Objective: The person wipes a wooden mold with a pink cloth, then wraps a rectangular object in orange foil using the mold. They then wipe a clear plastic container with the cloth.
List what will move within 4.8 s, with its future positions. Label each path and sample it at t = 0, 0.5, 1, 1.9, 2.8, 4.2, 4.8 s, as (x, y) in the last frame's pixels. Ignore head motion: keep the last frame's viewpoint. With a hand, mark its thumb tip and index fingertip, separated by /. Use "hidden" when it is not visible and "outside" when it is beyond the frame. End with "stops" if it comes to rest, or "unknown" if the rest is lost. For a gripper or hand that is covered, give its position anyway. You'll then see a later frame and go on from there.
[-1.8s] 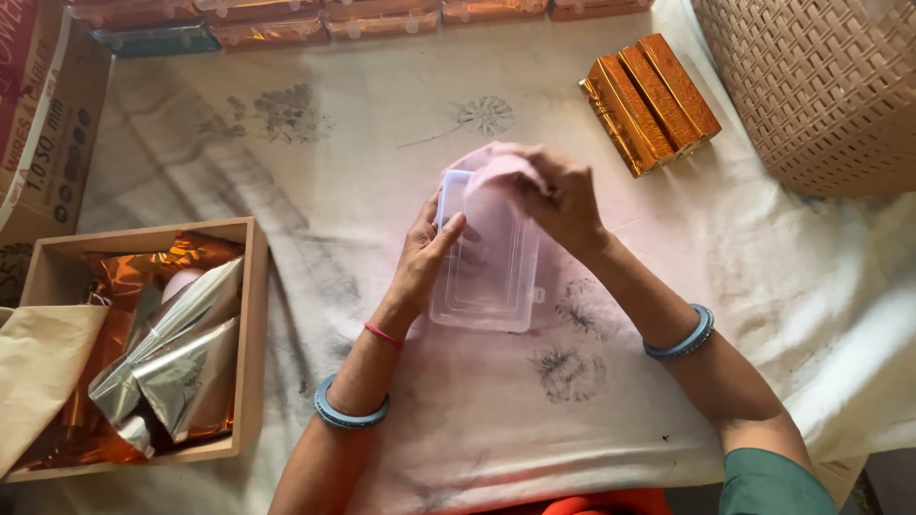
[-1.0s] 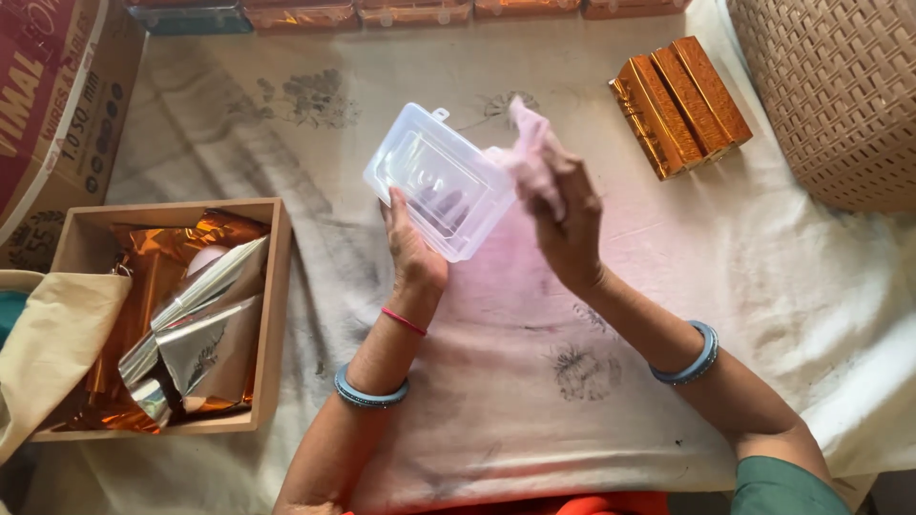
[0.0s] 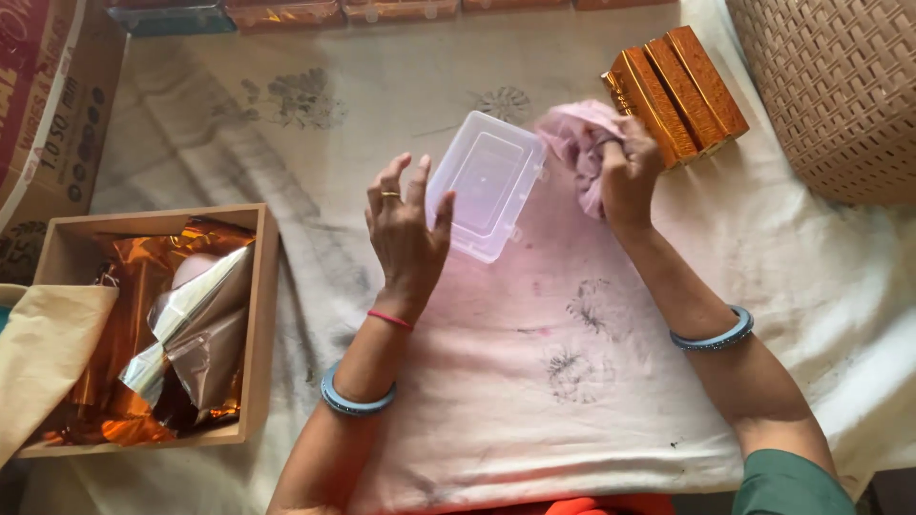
clear plastic hinged container: (484, 186) (483, 184) (483, 180) (464, 220) (500, 239) (495, 223) (469, 209)
pink cloth: (580, 146) (553, 158) (557, 172) (499, 157) (434, 191) (433, 179) (499, 175)
left hand: (446, 192)/(422, 161) (507, 236)/(477, 187) (498, 228)/(467, 182) (385, 186)/(429, 165) (390, 190)/(447, 163) (409, 199)/(453, 177) (418, 193)/(426, 160)
right hand: (617, 136)/(601, 134) (557, 156)/(544, 145) (557, 158)/(545, 160) (512, 187)/(506, 168) (443, 236)/(425, 219) (450, 216)/(424, 196) (486, 209)/(487, 195)

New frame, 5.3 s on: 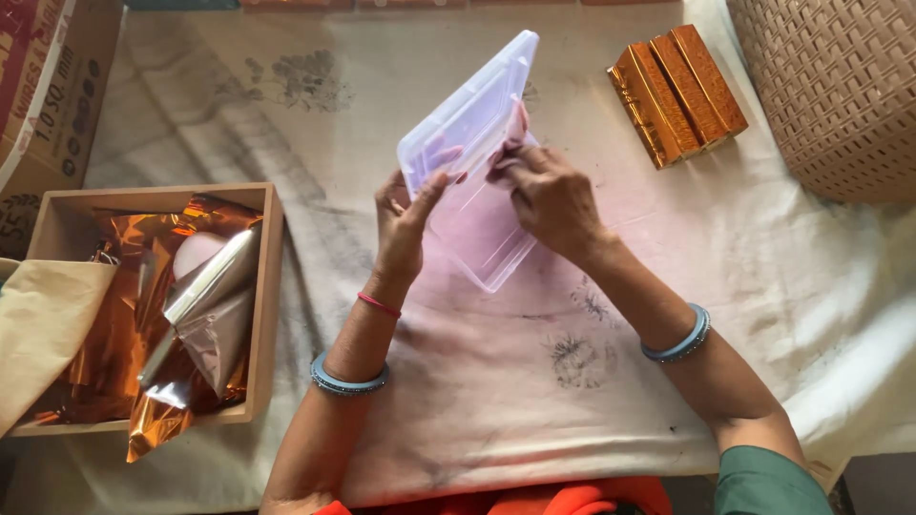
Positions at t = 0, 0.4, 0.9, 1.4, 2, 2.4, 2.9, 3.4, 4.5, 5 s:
clear plastic hinged container: (472, 169) (465, 155) (508, 161) (481, 150) (501, 161) (505, 163) (496, 157) (478, 159) (502, 168) (545, 191)
pink cloth: (512, 136) (464, 194) (517, 178) (492, 192) (498, 196) (541, 173) (480, 219) (498, 154) (469, 246) (488, 231)
left hand: (439, 172)/(444, 148) (412, 161)/(434, 139) (483, 186)/(489, 151) (447, 169)/(467, 156) (466, 177)/(477, 163) (479, 186)/(482, 157) (465, 185)/(464, 152) (453, 173)/(452, 146) (456, 188)/(451, 146) (489, 207)/(496, 163)
right hand: (519, 179)/(499, 160) (455, 246)/(432, 235) (499, 197)/(509, 184) (490, 199)/(482, 189) (491, 228)/(478, 219) (522, 206)/(511, 185) (485, 238)/(481, 230) (492, 193)/(496, 140) (483, 274)/(455, 252) (490, 270)/(478, 249)

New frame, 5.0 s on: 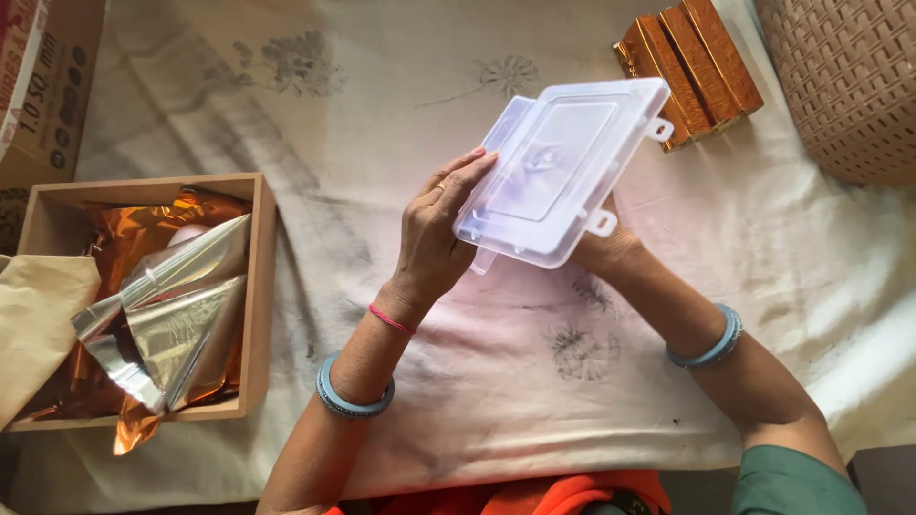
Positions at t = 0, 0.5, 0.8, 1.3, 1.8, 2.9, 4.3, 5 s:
clear plastic hinged container: (544, 179) (440, 143) (417, 136) (427, 136) (474, 164) (484, 163) (421, 130) (417, 136)
pink cloth: (487, 220) (506, 204) (553, 158) (513, 197) (583, 117) (608, 127) (555, 167) (555, 140)
left hand: (486, 196)/(492, 150) (412, 172)/(410, 137) (370, 167)/(386, 145) (387, 168)/(402, 146) (430, 176)/(446, 159) (438, 178)/(452, 168) (390, 165)/(391, 137) (403, 166)/(416, 154)
right hand: (489, 260)/(477, 239) (502, 231)/(491, 219) (544, 169)/(547, 144) (502, 206)/(511, 176) (591, 139)/(555, 115) (602, 155)/(572, 112) (546, 144)/(580, 74) (551, 174)/(565, 152)

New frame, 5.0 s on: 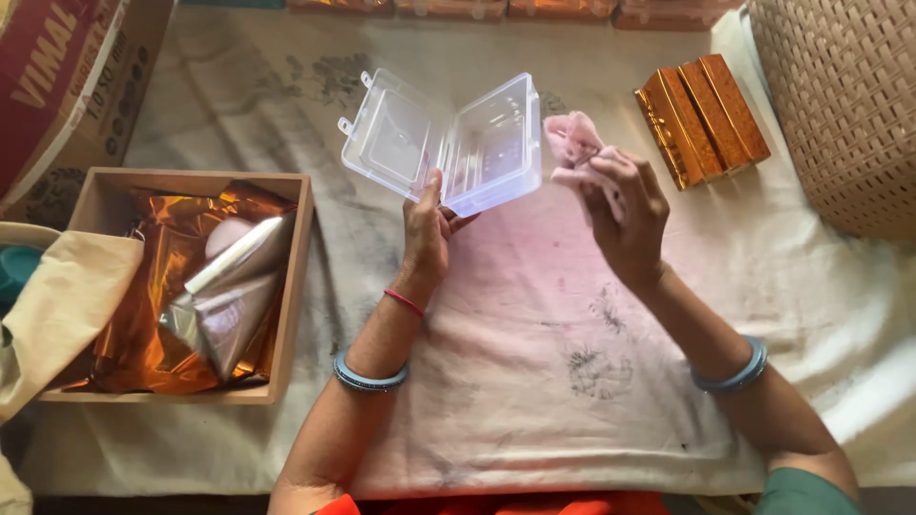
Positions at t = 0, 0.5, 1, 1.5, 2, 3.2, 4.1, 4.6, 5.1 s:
clear plastic hinged container: (447, 143) (452, 123) (473, 138) (483, 143) (561, 239) (530, 192) (526, 211) (526, 214) (533, 215)
pink cloth: (580, 154) (452, 199) (538, 111) (556, 68) (678, 144) (473, 257) (555, 158) (532, 148) (477, 173)
left hand: (432, 169)/(442, 160) (438, 191)/(456, 168) (468, 196)/(495, 201) (478, 198)/(503, 189) (495, 208)/(491, 158) (455, 170)/(481, 187) (489, 189)/(477, 166) (502, 208)/(476, 165) (506, 218)/(484, 166)
right hand: (574, 186)/(588, 166) (469, 233)/(452, 218) (538, 143)/(539, 129) (547, 103)/(548, 88) (686, 148)/(684, 135) (475, 269)/(461, 250) (554, 184)/(552, 160) (532, 166)/(525, 152) (493, 192)/(470, 181)

